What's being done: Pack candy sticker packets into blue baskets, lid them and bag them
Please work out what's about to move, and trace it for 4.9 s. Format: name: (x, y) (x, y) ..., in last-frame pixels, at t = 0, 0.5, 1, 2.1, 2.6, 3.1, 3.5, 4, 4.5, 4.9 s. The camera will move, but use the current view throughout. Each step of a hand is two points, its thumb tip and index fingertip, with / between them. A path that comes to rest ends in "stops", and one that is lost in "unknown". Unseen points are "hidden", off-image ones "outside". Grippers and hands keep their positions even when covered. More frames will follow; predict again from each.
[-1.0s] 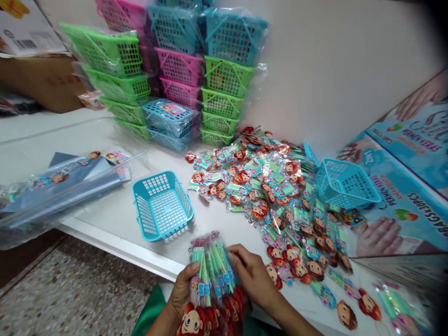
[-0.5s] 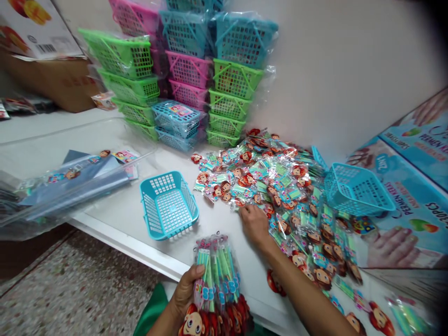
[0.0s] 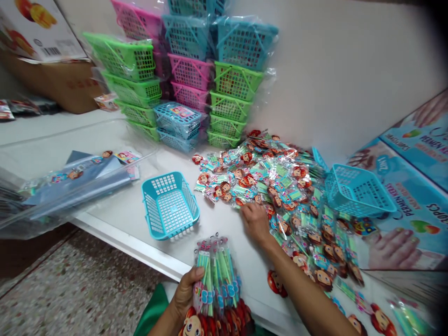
bundle of candy sticker packets: (216, 290) (215, 293) (220, 294) (225, 294) (226, 282) (227, 301) (219, 300) (223, 249) (188, 213) (173, 216)
blue plastic basket: (171, 205) (171, 205) (171, 205) (171, 205) (171, 205) (171, 205) (171, 205) (171, 205) (170, 214) (181, 222)
candy sticker packet: hidden (257, 232) (273, 256) hidden hidden hidden hidden hidden hidden hidden
left hand: (206, 269)/(224, 261) (206, 269)/(224, 262) (210, 270)/(228, 267) (210, 251)/(234, 258) unknown
right hand: (244, 211)/(242, 213) (261, 213)/(259, 218) (272, 252)/(262, 238) (236, 317)/(222, 306) outside (221, 293)/(239, 241) (215, 295)/(219, 255) (226, 239)/(216, 236) (178, 203)/(185, 182) (183, 222)/(177, 198)

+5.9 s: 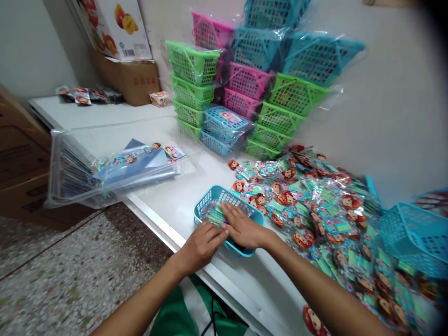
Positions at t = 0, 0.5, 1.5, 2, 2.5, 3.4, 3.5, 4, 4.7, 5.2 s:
bundle of candy sticker packets: hidden hidden (274, 257) (275, 263) (277, 266) (265, 269) (269, 270) stops
candy sticker packet: hidden hidden hidden (296, 258) (320, 264) hidden hidden hidden hidden hidden
candy sticker packet: hidden hidden hidden hidden hidden hidden hidden (267, 224) (280, 224) (290, 278)
left hand: (220, 241)/(231, 236) (217, 243)/(228, 239) (265, 237)/(277, 250) (278, 249)/(275, 244) (280, 251)/(276, 246) (273, 258)/(265, 250) (275, 261)/(268, 253) (278, 261)/(272, 252) (280, 264)/(273, 253) (278, 260)/(268, 245)
right hand: (224, 227)/(221, 206) (223, 228)/(222, 205) (295, 278)/(283, 272) (315, 278)/(323, 260) (324, 265)/(315, 260) (274, 219)/(270, 220) (275, 217)/(273, 218) (275, 212)/(273, 201) (276, 227)/(280, 222) (293, 254)/(292, 267)

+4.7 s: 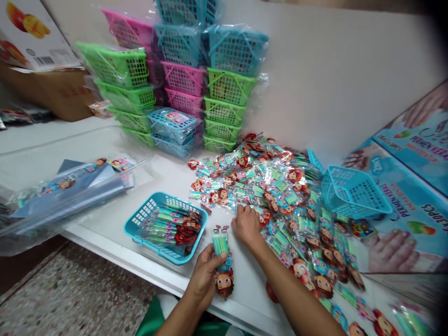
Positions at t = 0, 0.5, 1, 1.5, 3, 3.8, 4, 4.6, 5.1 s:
bundle of candy sticker packets: (223, 263) (224, 261) (225, 268) (231, 267) (229, 292) (232, 292) (231, 293) (225, 288) (227, 288)
candy sticker packet: (238, 213) (242, 262) hidden hidden hidden hidden hidden hidden hidden
right hand: (235, 217)/(238, 211) (241, 239)/(245, 251) (264, 180)/(269, 177) (237, 235)/(233, 234) (223, 224)/(216, 220) (246, 264)/(231, 259) (246, 284)/(230, 277) (242, 207)/(238, 204) (251, 288)/(233, 275)

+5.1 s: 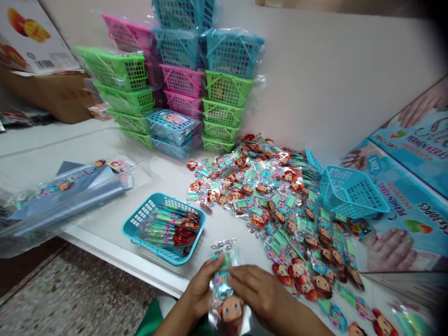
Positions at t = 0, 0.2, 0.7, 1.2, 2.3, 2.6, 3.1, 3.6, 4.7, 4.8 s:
bundle of candy sticker packets: (226, 288) (227, 290) (223, 286) (228, 285) (226, 286) (226, 290) (226, 290) (235, 301) (233, 298) (232, 300)
left hand: (227, 259)/(232, 262) (230, 263)/(233, 263) (222, 257)/(229, 253) (226, 257)/(231, 245) (222, 258)/(228, 244) (226, 267)/(232, 254) (226, 267)/(229, 248) (235, 305)/(247, 278) (222, 255)/(238, 261) (222, 257)/(238, 263)
right hand: (250, 288)/(232, 275) (246, 235)/(240, 218) (262, 202)/(259, 201) (250, 225)/(248, 229) (239, 238)/(240, 249) (250, 200)/(265, 189) (244, 242)/(239, 245) (241, 243)/(223, 250) (249, 276)/(231, 269) (248, 278)/(231, 272)

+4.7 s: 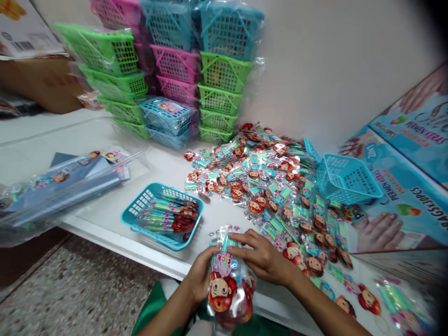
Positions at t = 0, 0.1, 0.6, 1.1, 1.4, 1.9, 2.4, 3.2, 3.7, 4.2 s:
bundle of candy sticker packets: (230, 278) (228, 279) (237, 290) (231, 277) (226, 271) (224, 271) (223, 273) (210, 288) (226, 271) (221, 269)
candy sticker packet: hidden hidden hidden hidden hidden (255, 180) (256, 197) hidden hidden hidden
left hand: (219, 240)/(234, 245) (219, 241)/(234, 246) (238, 277)/(247, 259) (234, 262)/(238, 256) (228, 260)/(233, 251) (224, 254)/(227, 246) (218, 252)/(226, 239) (207, 272)/(213, 250) (220, 250)/(226, 234) (219, 258)/(224, 243)
right hand: (244, 258)/(228, 252) (244, 260)/(227, 255) (229, 252)/(220, 242) (268, 186)/(273, 184) (252, 181)/(253, 178) (266, 168)/(268, 177) (271, 194)/(271, 198) (220, 218)/(225, 210) (240, 249)/(230, 242) (229, 186)/(220, 173)

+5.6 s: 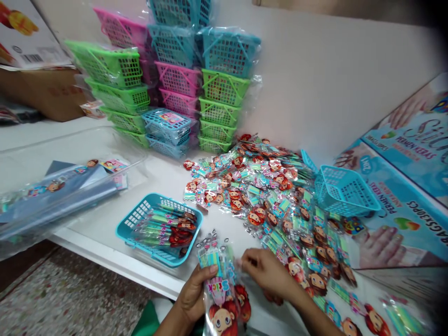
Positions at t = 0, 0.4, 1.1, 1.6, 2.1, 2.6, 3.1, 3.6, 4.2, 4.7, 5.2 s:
candy sticker packet: hidden (256, 206) (248, 266) hidden hidden hidden hidden hidden hidden hidden hidden
candy sticker packet: hidden hidden hidden hidden hidden hidden (251, 198) (263, 190) (233, 283) hidden hidden
left hand: (219, 268)/(224, 250) (221, 273)/(223, 262) (226, 272)/(230, 258) (222, 274)/(227, 258) (224, 270)/(230, 260) (212, 251)/(231, 256) (222, 281)/(230, 265) (220, 278)/(228, 264) (213, 262)/(228, 254) (217, 269)/(224, 261) (220, 266)/(226, 259)
right hand: (241, 252)/(245, 266) (257, 202)/(255, 206) (261, 226)/(257, 230) (234, 220)/(234, 209) (244, 208)/(245, 197) (247, 269)/(233, 255) (246, 209)/(244, 202) (271, 179)/(266, 185) (229, 253)/(231, 261) (235, 206)/(233, 205) (243, 279)/(230, 269)

